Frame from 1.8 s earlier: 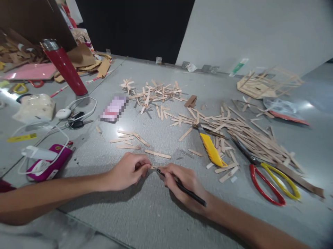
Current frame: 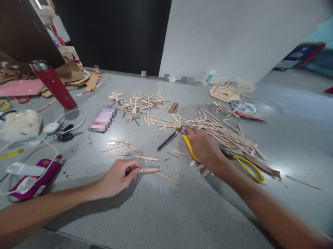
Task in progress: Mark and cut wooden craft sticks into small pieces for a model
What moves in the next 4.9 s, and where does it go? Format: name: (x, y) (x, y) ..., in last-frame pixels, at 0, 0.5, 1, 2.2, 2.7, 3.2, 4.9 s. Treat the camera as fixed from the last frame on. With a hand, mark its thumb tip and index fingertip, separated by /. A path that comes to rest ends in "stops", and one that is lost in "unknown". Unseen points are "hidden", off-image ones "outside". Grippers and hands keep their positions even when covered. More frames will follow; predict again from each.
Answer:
slim yellow metal craft knife: (198, 126) (207, 118) (184, 144) (171, 201) (170, 199) (172, 197) hidden
short marked wooden craft stick: (149, 170) (149, 170) (150, 174) (147, 177) stops
right hand: (195, 138)/(185, 131) (202, 122)/(201, 123) (167, 148)/(175, 151) (156, 189)/(149, 189) (153, 190)/(147, 188) (153, 186)/(149, 189) unknown

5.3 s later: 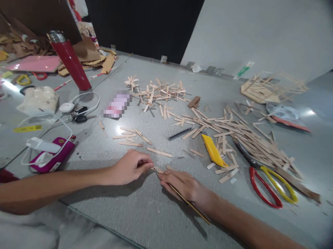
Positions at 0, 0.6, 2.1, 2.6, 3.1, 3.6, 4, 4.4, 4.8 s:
slim yellow metal craft knife: hidden hidden (187, 193) (185, 194) (185, 198) (185, 198) (183, 197) (194, 197) (187, 190)
short marked wooden craft stick: (159, 170) (158, 170) (158, 170) (158, 170) (159, 170) (159, 169) (158, 169) (160, 162) (160, 166)
left hand: (153, 165)/(147, 173) (153, 164)/(146, 173) (153, 164)/(147, 173) (152, 164)/(146, 173) (153, 165)/(147, 173) (152, 165)/(147, 174) (152, 164)/(146, 173) (152, 158)/(149, 167) (153, 164)/(157, 166)

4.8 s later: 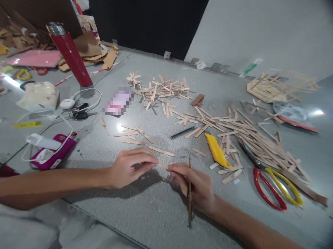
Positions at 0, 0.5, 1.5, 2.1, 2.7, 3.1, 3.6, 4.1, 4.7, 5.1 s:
slim yellow metal craft knife: (190, 190) (191, 189) (184, 186) (184, 179) (185, 179) (187, 177) (191, 178) (189, 177) (186, 180) (191, 175)
left hand: (155, 163)/(159, 165) (156, 167)/(160, 163) (157, 173)/(168, 171) (153, 172)/(172, 166) (151, 171)/(170, 171) (153, 164)/(161, 167) (156, 164)/(163, 161) (158, 167)/(160, 169) (156, 169)/(154, 173) (152, 164)/(153, 170)
right hand: (174, 174)/(166, 170) (178, 172)/(168, 170) (172, 174)/(164, 177) (170, 166)/(166, 173) (169, 166)/(168, 174) (171, 163)/(169, 171) (174, 162)/(172, 168) (172, 163)/(170, 169) (169, 165)/(169, 173) (174, 158)/(173, 167)

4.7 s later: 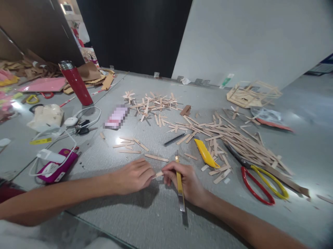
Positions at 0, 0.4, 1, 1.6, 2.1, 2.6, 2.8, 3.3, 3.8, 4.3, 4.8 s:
slim yellow metal craft knife: (180, 182) (182, 177) (201, 182) (194, 193) (189, 202) (187, 201) (185, 197) (182, 190) (190, 193) (187, 191) (189, 186)
short marked wooden craft stick: (159, 174) (160, 169) (160, 163) (158, 174) stops
left hand: (153, 175)/(151, 179) (148, 169)/(150, 176) (152, 164)/(150, 174) (151, 170)/(143, 179) (152, 171)/(142, 179) (152, 171)/(143, 179) (152, 172)/(145, 181) stops
right hand: (163, 170)/(164, 178) (166, 163)/(167, 172) (191, 165)/(182, 159) unknown

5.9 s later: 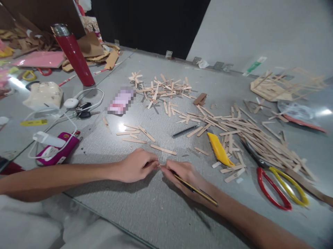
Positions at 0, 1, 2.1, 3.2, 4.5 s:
short marked wooden craft stick: (162, 166) (167, 161) (167, 164) (162, 167) (165, 156)
left hand: (157, 163)/(150, 173) (159, 163)/(162, 163) (159, 163)/(160, 167) (157, 163)/(156, 168) (158, 152)/(158, 162)
right hand: (163, 168)/(174, 180) (181, 164)/(174, 163) (180, 167)/(172, 168) (179, 170)/(170, 171) (178, 160)/(177, 161)

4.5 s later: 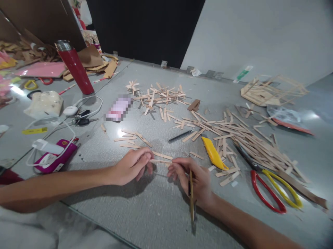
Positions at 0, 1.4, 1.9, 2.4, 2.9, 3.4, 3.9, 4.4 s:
slim yellow metal craft knife: (191, 192) (185, 202) (181, 200) (180, 202) (177, 200) (177, 204) (184, 203) (176, 194)
short marked wooden craft stick: (161, 160) (162, 164) (163, 167) (161, 168) (161, 168) (163, 168) (163, 169) (160, 163)
left hand: (154, 157)/(154, 167) (152, 162)/(145, 175) (153, 164)/(146, 177) (153, 166)/(145, 178) (152, 165)/(145, 177) (154, 166)/(145, 178) (155, 167)/(146, 179) (155, 159)/(148, 173)
right hand: (173, 165)/(172, 165) (168, 184)/(161, 175) (164, 183)/(155, 170) (162, 184)/(152, 174) (159, 185)/(153, 179) (163, 184)/(160, 184) (170, 183)/(168, 191) (174, 180)/(151, 176)

